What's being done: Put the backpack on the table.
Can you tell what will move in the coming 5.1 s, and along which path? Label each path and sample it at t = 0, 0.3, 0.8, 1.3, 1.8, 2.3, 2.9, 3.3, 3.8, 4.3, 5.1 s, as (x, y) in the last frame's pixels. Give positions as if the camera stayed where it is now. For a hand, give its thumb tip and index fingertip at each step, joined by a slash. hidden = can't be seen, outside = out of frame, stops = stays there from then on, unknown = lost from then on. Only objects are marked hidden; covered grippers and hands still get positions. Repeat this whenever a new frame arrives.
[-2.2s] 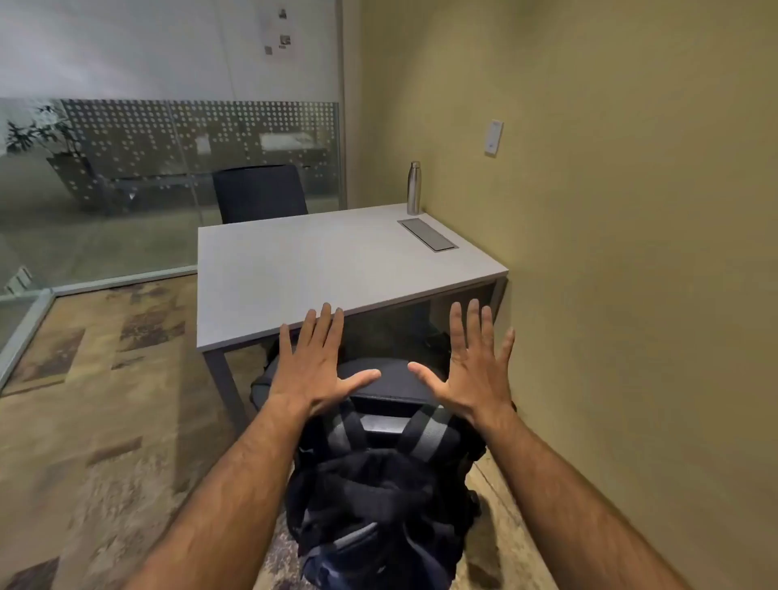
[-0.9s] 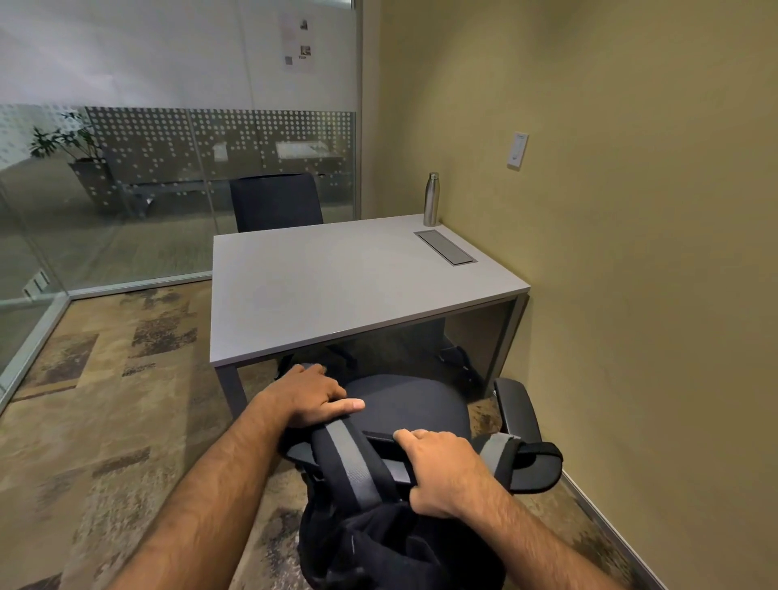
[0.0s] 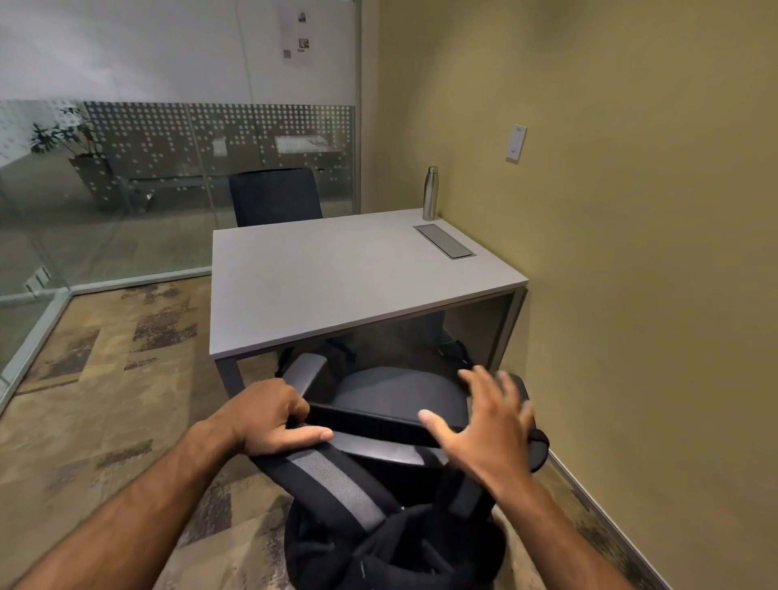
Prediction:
black backpack with gray-striped straps: (395, 541) (418, 560) (490, 569) (576, 579) (670, 579) (721, 556) (692, 462) (699, 383) (653, 302) (608, 244) (503, 212)
left hand: (332, 432)/(280, 428) (371, 477)/(311, 459) (466, 528)/(396, 492) (593, 522)/(577, 468) (737, 498)/(702, 442) outside/(726, 405) (743, 329)/(693, 344) (643, 333)/(624, 327) (594, 264)/(596, 270) (555, 203)/(556, 213) (476, 169)/(481, 168)
right hand: (417, 416)/(460, 369) (463, 448)/(546, 422) (533, 438)/(550, 450) (575, 409)/(614, 451) (693, 402)/(719, 424) outside (728, 453)/(772, 454) (733, 348)/(773, 336) (697, 249)/(715, 242) (649, 193)/(668, 180) (526, 198)/(538, 181)

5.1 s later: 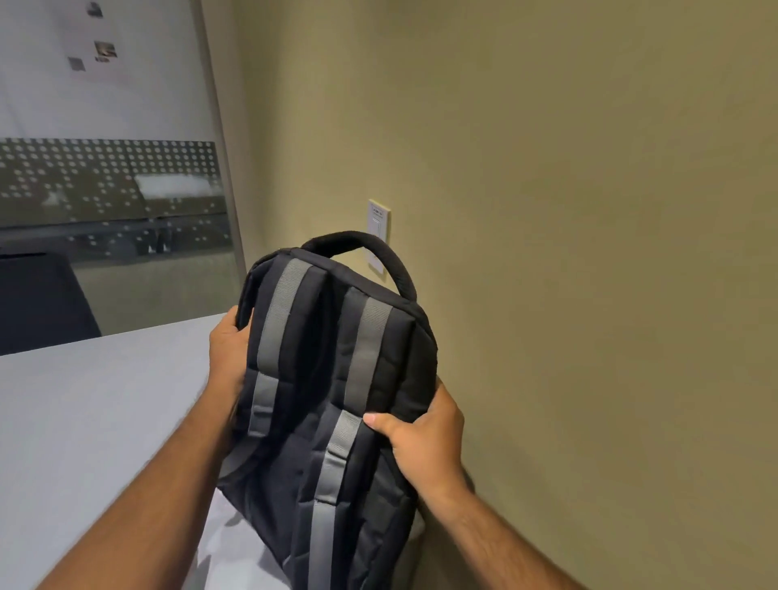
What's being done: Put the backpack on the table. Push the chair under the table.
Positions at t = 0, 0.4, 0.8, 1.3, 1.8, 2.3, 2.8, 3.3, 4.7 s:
black backpack with gray-striped straps: (328, 426) (331, 375) stops
left hand: (258, 316)/(268, 318) (284, 279)/(290, 280) (295, 287)/(303, 290) (290, 288)/(293, 287) (327, 372)/(304, 332) outside/(290, 543) outside unknown
right hand: (364, 419)/(390, 380) (340, 364)/(356, 335) (337, 364)/(354, 348) (342, 367)/(379, 351) (351, 422)/(396, 364) outside/(429, 515) outside unknown

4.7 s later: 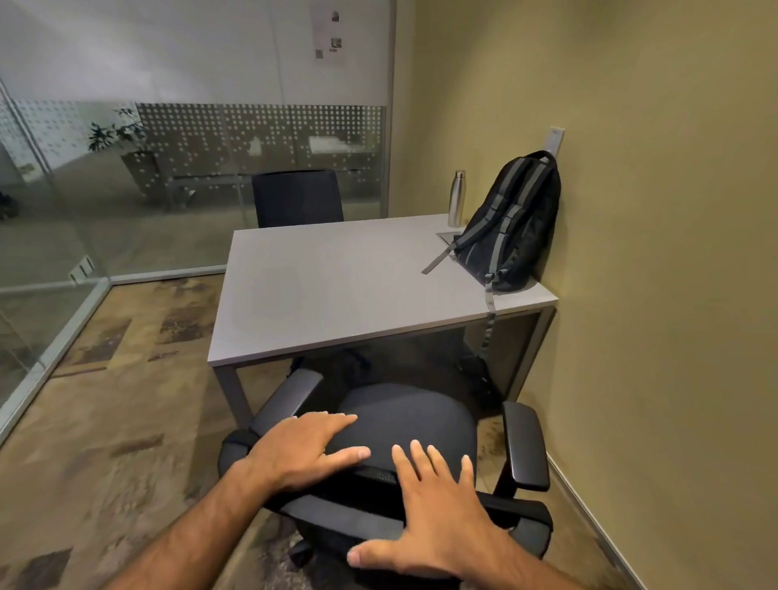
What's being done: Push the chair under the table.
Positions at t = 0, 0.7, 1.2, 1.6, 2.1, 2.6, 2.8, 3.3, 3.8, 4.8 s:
black office chair with armrests: (387, 474) (414, 474) (434, 454) (428, 430) (414, 405) (402, 394) (400, 394) (406, 393) (399, 361) (397, 373)
left hand: (367, 450)/(356, 413) (460, 506)/(406, 455) (482, 457)/(420, 433) (467, 405)/(413, 397) (442, 367)/(395, 367) (428, 349)/(387, 354) (427, 350)/(385, 354) (427, 338)/(390, 358) (429, 312)/(411, 313) (458, 331)/(458, 336)
right hand: (352, 556)/(397, 442) (456, 555)/(456, 450) (477, 502)/(471, 427) (460, 450)/(452, 384) (434, 405)/(434, 355) (424, 385)/(423, 343) (422, 388)/(424, 346) (419, 343)/(420, 339) (455, 301)/(465, 320) (457, 344)/(459, 342)

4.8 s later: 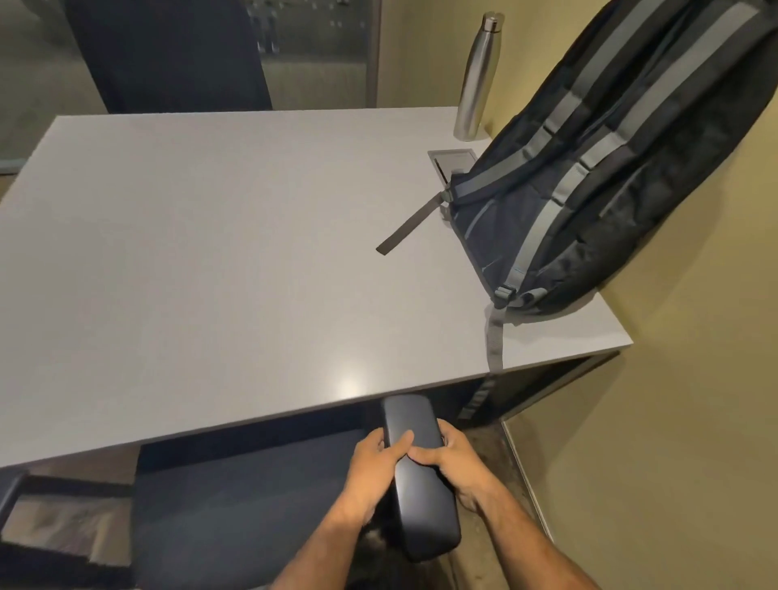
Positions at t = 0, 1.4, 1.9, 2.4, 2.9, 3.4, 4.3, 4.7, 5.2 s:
black office chair with armrests: (274, 511) (264, 517) (233, 526) (233, 526) (233, 526) (230, 522) (260, 513) (262, 509) (253, 526)
left hand: (412, 436)/(412, 438) (395, 446)/(380, 448) (315, 440)/(276, 375) (33, 464)/outside outside outside (17, 546)/(30, 533) (13, 538)/(7, 519) outside
right hand: (407, 458)/(416, 433) (400, 451)/(433, 413) (323, 432)/(381, 360) (34, 485)/(132, 374) outside/(26, 445) outside (6, 573)/(59, 528) (0, 564)/(70, 507) outside/(47, 426)

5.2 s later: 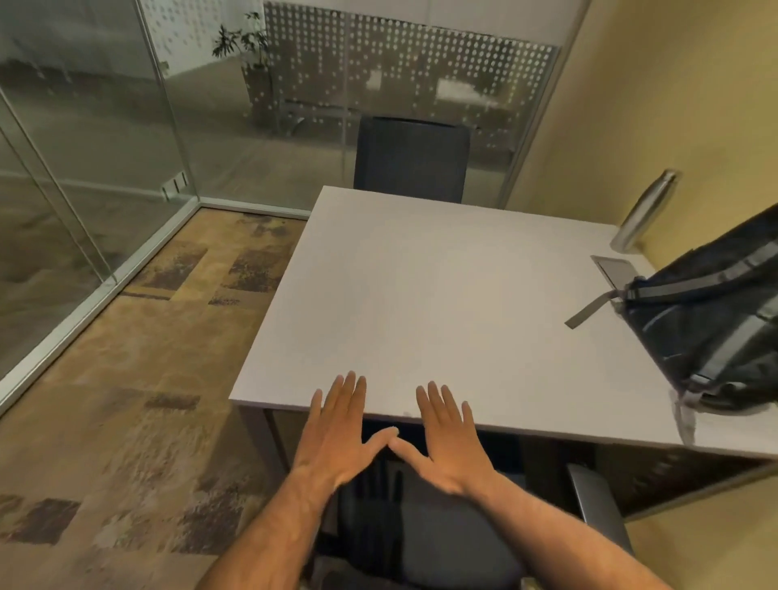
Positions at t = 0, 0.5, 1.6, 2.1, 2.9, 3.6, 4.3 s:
black office chair with armrests: (432, 529) (432, 529) outside (479, 563) (477, 510) (494, 511) outside
left hand: (394, 425)/(359, 373) (516, 475)/(454, 366) outside outside (612, 521)/(514, 457) (585, 477)/(502, 430) (610, 543)/(518, 432)
right hand: (392, 437)/(421, 385) (537, 510)/(570, 404) outside outside (615, 525)/(606, 475) (593, 483)/(594, 456) (628, 531)/(610, 437)

